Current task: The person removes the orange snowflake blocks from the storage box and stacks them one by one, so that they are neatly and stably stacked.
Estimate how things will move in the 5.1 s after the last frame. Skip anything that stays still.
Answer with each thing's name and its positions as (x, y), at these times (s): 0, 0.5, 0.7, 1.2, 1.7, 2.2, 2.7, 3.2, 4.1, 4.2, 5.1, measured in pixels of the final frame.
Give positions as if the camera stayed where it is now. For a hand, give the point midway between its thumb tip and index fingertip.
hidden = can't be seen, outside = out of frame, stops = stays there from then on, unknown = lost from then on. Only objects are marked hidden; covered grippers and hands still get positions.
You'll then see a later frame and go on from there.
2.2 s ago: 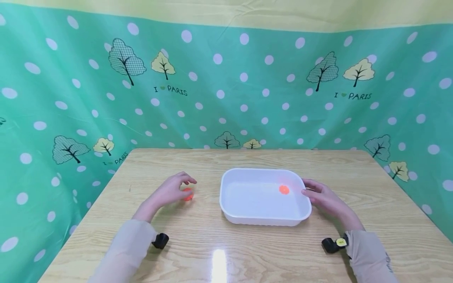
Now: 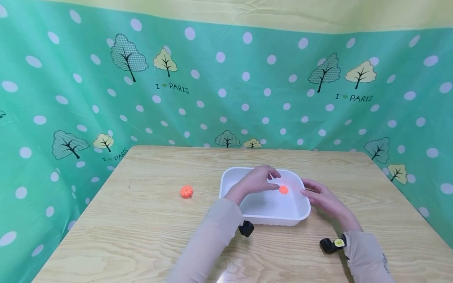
orange snowflake block: (283, 189) (283, 189) (283, 189) (284, 189) (281, 193) (280, 198) (285, 196) (290, 193) (281, 181) (278, 180) (237, 176)
left hand: (278, 183) (285, 186) (285, 187) (287, 194) (283, 197) (279, 201) (284, 199) (291, 196) (282, 184) (280, 183) (238, 179)

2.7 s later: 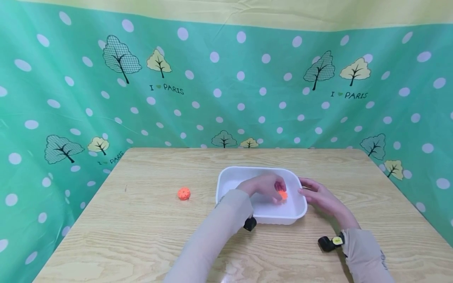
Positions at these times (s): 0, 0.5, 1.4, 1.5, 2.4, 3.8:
orange snowflake block: (282, 195) (287, 192) (278, 180) (275, 179) (234, 177) (184, 187)
left hand: (282, 198) (288, 195) (279, 183) (276, 183) (235, 180) (182, 188)

